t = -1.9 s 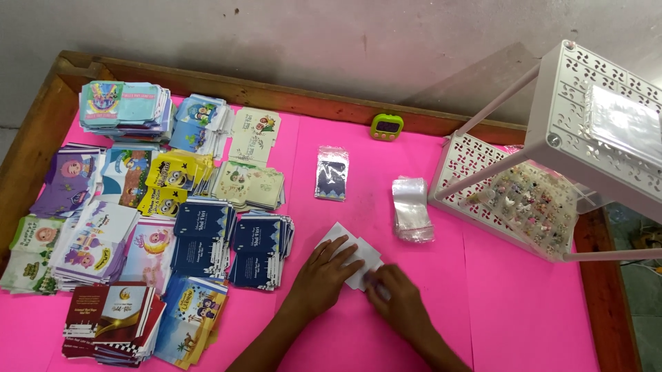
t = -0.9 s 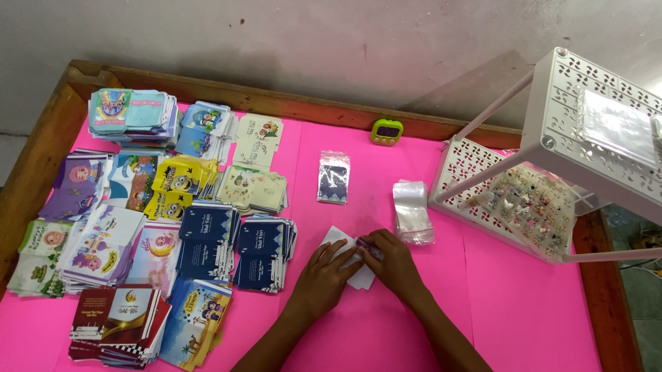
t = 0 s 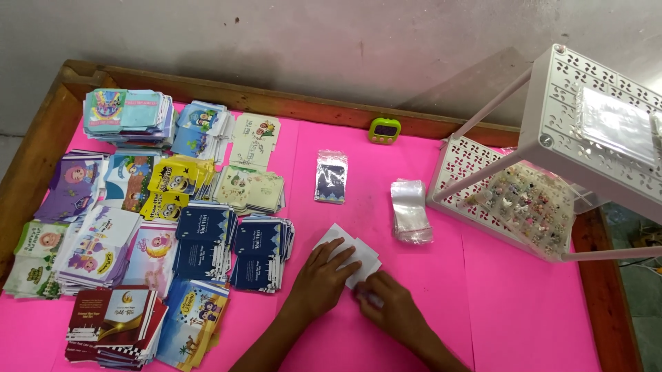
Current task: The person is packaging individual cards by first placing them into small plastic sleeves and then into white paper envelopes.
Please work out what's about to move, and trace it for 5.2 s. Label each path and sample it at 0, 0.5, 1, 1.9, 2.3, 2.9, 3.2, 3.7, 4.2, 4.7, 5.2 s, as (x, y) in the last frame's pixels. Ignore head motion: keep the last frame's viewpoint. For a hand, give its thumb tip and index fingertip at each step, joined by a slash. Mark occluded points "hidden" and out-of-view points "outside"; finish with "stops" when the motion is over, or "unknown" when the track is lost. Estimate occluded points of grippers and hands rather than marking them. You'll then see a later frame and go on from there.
small purple glue stick: (370, 297) (370, 252) (365, 252) (379, 289) (369, 254) (387, 271) (376, 294) (380, 281) (363, 245) (379, 283) (378, 285)
left hand: (343, 275)/(358, 264) (340, 273)/(358, 258) (339, 274)/(357, 258) (341, 273)/(357, 264) (343, 273)/(357, 265) (343, 272)/(356, 267) (344, 273)/(357, 268) (343, 272)/(357, 267) (344, 273)/(357, 268) (350, 270)/(351, 251) (343, 271)/(358, 258)
right hand: (362, 298)/(358, 292) (361, 251)/(361, 241) (361, 251)/(359, 239) (368, 288)/(365, 279) (365, 255)/(364, 242) (378, 271)/(379, 261) (362, 291)/(362, 285) (369, 281)/(369, 272) (358, 247)/(359, 236) (370, 281)/(375, 272) (368, 283)/(371, 274)

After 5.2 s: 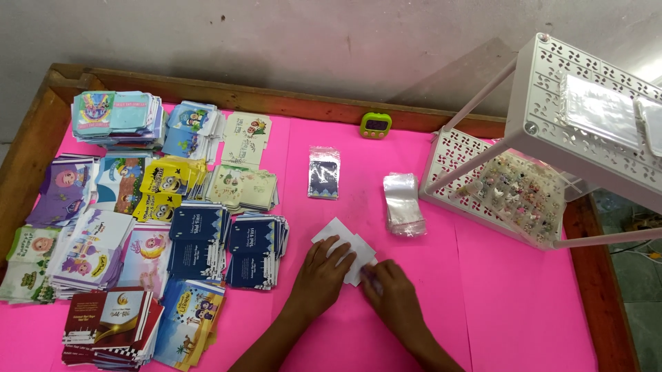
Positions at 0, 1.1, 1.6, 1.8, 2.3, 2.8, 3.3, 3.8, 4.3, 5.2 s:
navy and white paper envelope: (343, 250) (344, 251) (345, 251) (345, 251) (360, 264) stops
small purple glue stick: (373, 280) (371, 252) (373, 287) (379, 275) (427, 249) (440, 232) stops
left hand: (338, 267)/(353, 254) (338, 268)/(353, 256) (339, 269)/(354, 255) (341, 270)/(354, 256) (333, 279)/(366, 269) (354, 297)/(361, 267) (359, 286)/(362, 264) (352, 284)/(362, 264) (354, 287)/(352, 284) (353, 286)/(348, 283)
right hand: (363, 278)/(366, 269) (361, 253)/(361, 243) (363, 288)/(362, 280) (370, 273)/(374, 264) (423, 250)/(419, 237) (433, 235)/(446, 224) (394, 272)/(395, 272) (366, 287)/(368, 282) (370, 288)/(371, 286) (371, 282)/(373, 284)

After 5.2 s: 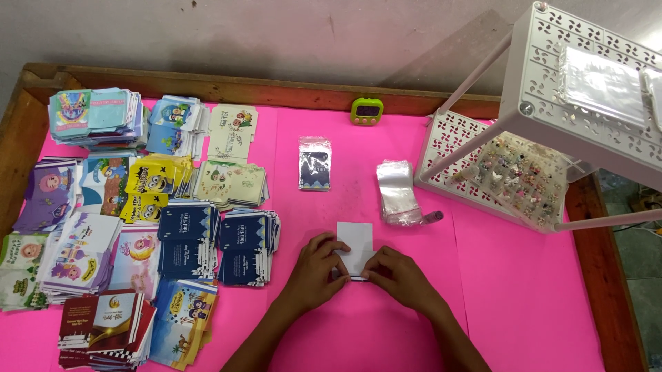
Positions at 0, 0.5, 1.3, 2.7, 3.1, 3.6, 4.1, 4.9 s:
left hand: (348, 277)/(342, 275) (347, 277)/(345, 274) (347, 277)/(346, 274) (332, 277)/(346, 270) (336, 279)/(346, 268) (333, 278)/(346, 269) (334, 277)/(346, 268) (334, 273)/(349, 259)
right hand: (365, 273)/(368, 275) (364, 277)/(368, 276) (362, 281)/(373, 273) (373, 271)/(373, 268) (344, 285)/(352, 297) (352, 283)/(360, 293) (377, 283)/(386, 295) (364, 283)/(372, 295)

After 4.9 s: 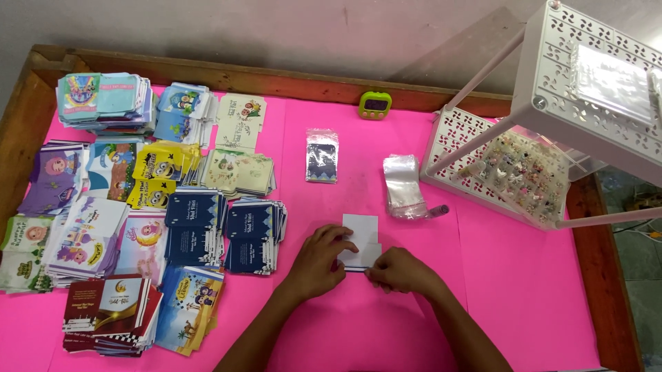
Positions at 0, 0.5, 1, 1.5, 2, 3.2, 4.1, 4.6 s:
navy and white paper envelope: (361, 243) (360, 244) (361, 243) (354, 242) (347, 256) stops
left hand: (340, 266)/(355, 253) (340, 268)/(354, 242) (339, 270)/(357, 248) (351, 261)/(352, 244) (355, 252)/(353, 229) (344, 259)/(352, 238) stops
right hand: (369, 276)/(377, 288) (353, 274)/(359, 286) (378, 273)/(388, 286) (362, 262)/(385, 237) (368, 252)/(369, 231) (390, 259)/(375, 239) (366, 237)/(374, 252) (372, 235)/(378, 252)

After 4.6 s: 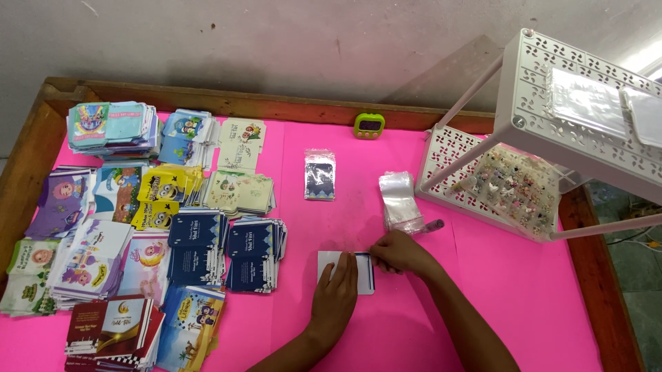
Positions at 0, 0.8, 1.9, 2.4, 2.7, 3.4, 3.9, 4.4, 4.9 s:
navy and white paper envelope: (345, 273) (344, 274) (343, 278) (376, 232) (365, 236) (360, 240) (352, 238) (355, 239) (355, 246)
left hand: (345, 278)/(351, 255) (347, 279)/(351, 256) (355, 269)/(358, 257) (356, 264)/(349, 257) (354, 260)/(347, 266) (354, 261)/(346, 243) (345, 254)/(340, 245) (349, 257)/(343, 241) (352, 259)/(347, 247)
right hand: (370, 251)/(376, 268) (369, 252)/(371, 250) (365, 259)/(370, 262) (362, 258)/(361, 251) (360, 259)/(360, 264) (372, 251)/(356, 255) (379, 254)/(365, 248) (374, 250)/(369, 245) (372, 255)/(376, 240)

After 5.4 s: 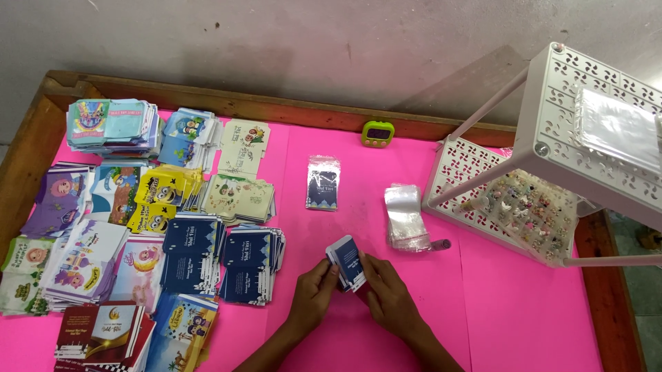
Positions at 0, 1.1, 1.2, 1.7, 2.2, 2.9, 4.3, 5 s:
navy and white paper envelope: (348, 263) (353, 267) (352, 267) (352, 266) (352, 265) (351, 265) (362, 281) (366, 288)
left hand: (337, 268)/(347, 272) (342, 272)/(340, 267) (342, 272)/(340, 267) (340, 269)/(340, 266) (340, 269)/(339, 267) (338, 267)/(339, 266) (349, 278)/(349, 278) (362, 291)/(351, 274)
right hand: (374, 283)/(362, 256) (368, 274)/(363, 269) (367, 275)/(362, 269) (363, 282)/(366, 266) (364, 282)/(366, 265) (361, 283)/(379, 278) (372, 272)/(381, 281) (372, 273)/(365, 268)

